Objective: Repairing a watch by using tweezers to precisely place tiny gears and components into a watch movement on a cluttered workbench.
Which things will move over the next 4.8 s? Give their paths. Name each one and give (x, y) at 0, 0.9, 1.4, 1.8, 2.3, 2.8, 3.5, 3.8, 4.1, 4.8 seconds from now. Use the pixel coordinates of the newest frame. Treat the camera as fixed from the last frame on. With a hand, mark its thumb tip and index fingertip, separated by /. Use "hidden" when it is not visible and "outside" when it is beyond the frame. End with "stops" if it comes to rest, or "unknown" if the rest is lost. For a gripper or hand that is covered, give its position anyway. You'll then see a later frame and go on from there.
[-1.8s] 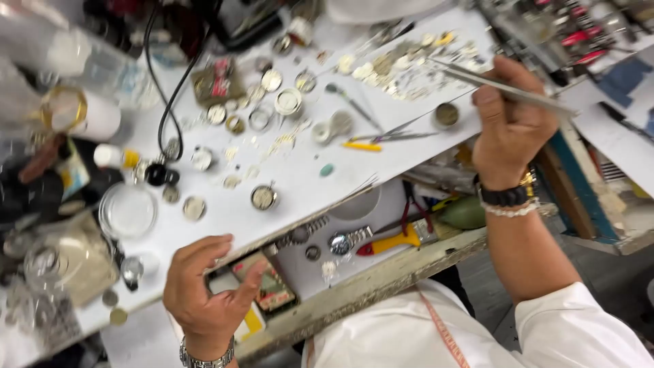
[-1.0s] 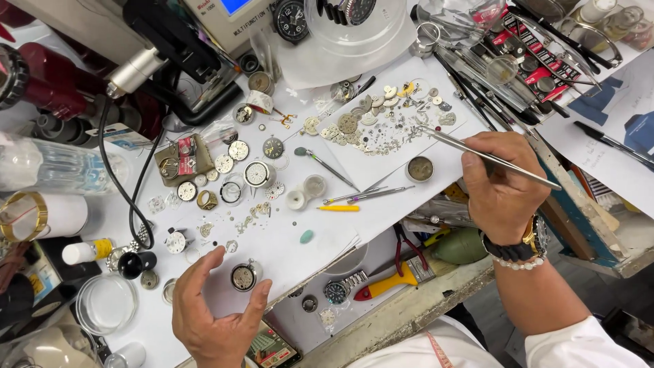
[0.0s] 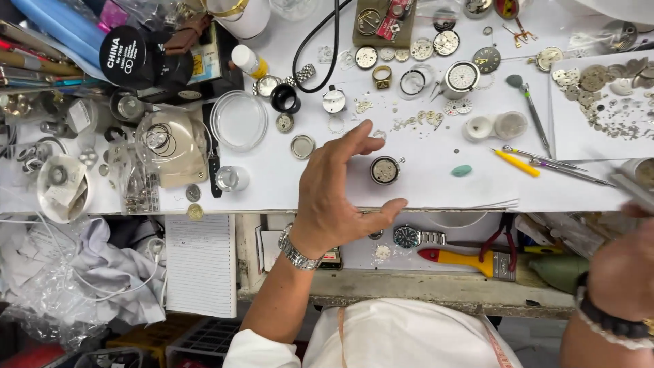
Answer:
metal tweezers: hidden (509, 214) (505, 216) (490, 216) (498, 215) (497, 207) (439, 169) (432, 165) (405, 148) (489, 163)
watch movement in round black holder: (384, 171) (381, 174) (378, 176) (379, 180) (328, 156) (330, 159) (372, 169) (364, 170) stops
left hand: (402, 197)/(363, 127) (393, 187)/(355, 132) (395, 193)/(354, 127) (394, 190)/(355, 134) (346, 166)/(278, 115) (349, 172)/(285, 117) (388, 185)/(343, 115) (382, 188)/(335, 117) (376, 190)/(332, 118) (376, 190)/(334, 119)

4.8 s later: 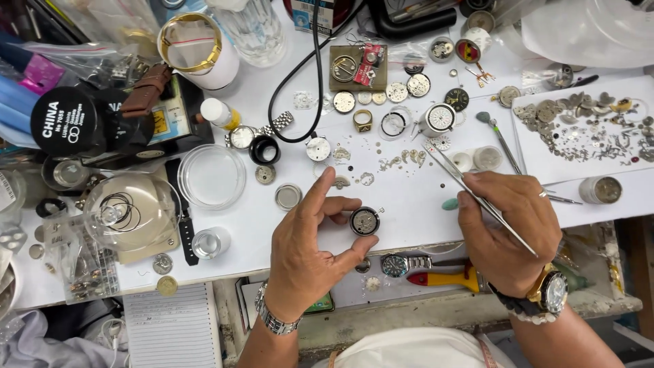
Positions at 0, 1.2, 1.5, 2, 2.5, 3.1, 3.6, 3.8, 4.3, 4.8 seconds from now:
metal tweezers: (481, 200) (450, 222) (450, 217) (486, 230) (518, 239) (383, 246) (387, 247) (429, 256) (592, 240) (553, 242)
watch movement in round black holder: (365, 221) (361, 225) (359, 226) (357, 224) (304, 218) (272, 218) (289, 224) (330, 224) (398, 215) (400, 219)
left hand: (374, 236)/(328, 175) (370, 239)/(327, 176) (378, 247)/(322, 174) (365, 238)/(315, 176) (317, 228)/(223, 184) (290, 228)/(182, 195) (305, 236)/(201, 198) (341, 237)/(261, 190) (399, 230)/(366, 177) (411, 227)/(377, 182)
right hand: (467, 188)/(470, 186) (440, 212)/(439, 209) (437, 206)/(438, 205) (471, 220)/(478, 215) (496, 227)/(503, 220) (386, 257)/(371, 236) (390, 255)/(374, 239) (420, 251)/(419, 243) (574, 234)/(579, 216) (547, 239)/(554, 230)

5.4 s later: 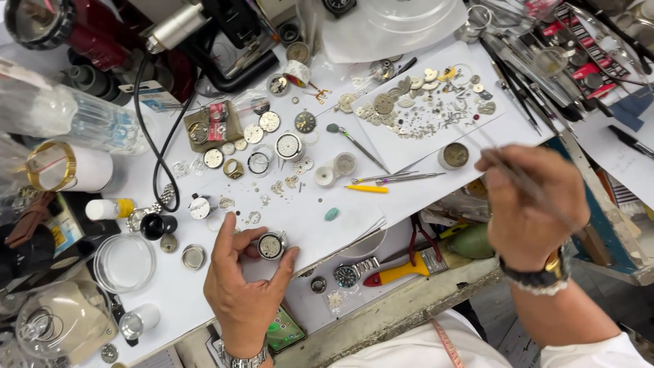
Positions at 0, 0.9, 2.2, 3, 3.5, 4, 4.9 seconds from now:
metal tweezers: (526, 184) (475, 130) (467, 141) (471, 132) (469, 131) (477, 131) (347, 245)
watch movement in round black holder: (271, 246) (268, 247) (268, 247) (268, 248) (267, 247) (268, 243) (252, 253)
left hand: (293, 250)/(229, 217) (292, 252)/(224, 220) (292, 253)/(225, 219) (293, 252)/(225, 219) (292, 251)/(225, 219) (293, 249)/(224, 216) (284, 254)/(204, 229)
right hand: (493, 170)/(509, 154) (455, 131)/(457, 122) (447, 141)/(449, 134) (447, 132)/(451, 125) (447, 129)/(450, 122) (452, 129)/(456, 122) (331, 245)/(334, 238)

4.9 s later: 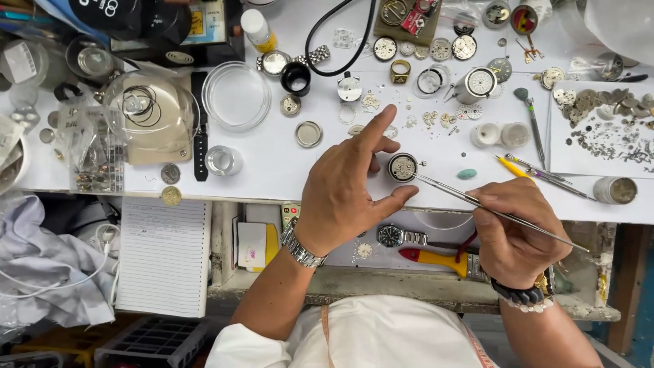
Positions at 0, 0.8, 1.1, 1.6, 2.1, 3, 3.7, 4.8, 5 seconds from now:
metal tweezers: (501, 214) (488, 210) (491, 210) (482, 221) (471, 223) (468, 220) (469, 220) (638, 221) (611, 222)
left hand: (415, 187)/(388, 115) (398, 187)/(390, 114) (399, 188)/(391, 115) (390, 188)/(388, 114) (389, 188)/(386, 115) (390, 187)/(387, 114) (392, 187)/(390, 117) (402, 190)/(392, 113) (396, 192)/(393, 107)
right hand: (480, 205)/(486, 201) (468, 201)/(473, 198) (471, 202)/(478, 198) (465, 210)/(474, 214) (463, 212)/(460, 219) (462, 208)/(457, 217) (460, 208)/(458, 216) (625, 214)/(628, 186) (590, 187)/(586, 181)

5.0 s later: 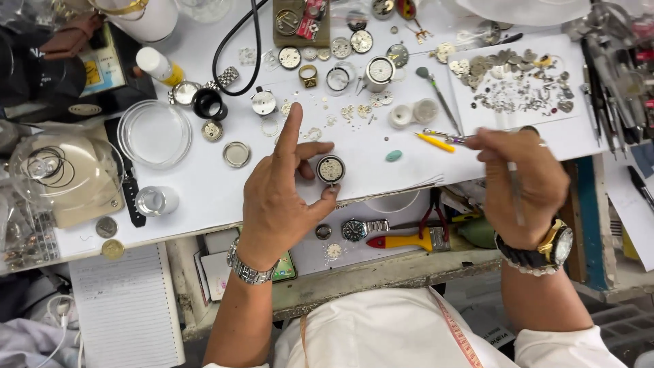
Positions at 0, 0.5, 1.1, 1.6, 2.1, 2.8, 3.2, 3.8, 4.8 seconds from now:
metal tweezers: (513, 169) (496, 153) (513, 160) (427, 162) (412, 165) stops
precision screwdriver with yellow band: (452, 137) (456, 134) (455, 161) (270, 176) (293, 174) (300, 177) (300, 175) stops
left hand: (330, 189)/(293, 113) (321, 217)/(262, 171) (353, 247)/(335, 221) (289, 175)/(284, 164) (306, 171)/(295, 164) (310, 175)/(299, 167) (310, 173)/(298, 165) (310, 171)/(301, 163) (311, 168)/(301, 161)
right hand: (490, 143)/(484, 138) (473, 143)/(470, 135) (448, 159)/(477, 140) (403, 158)/(414, 115) (369, 163)/(365, 152) (364, 165)/(364, 159) stops

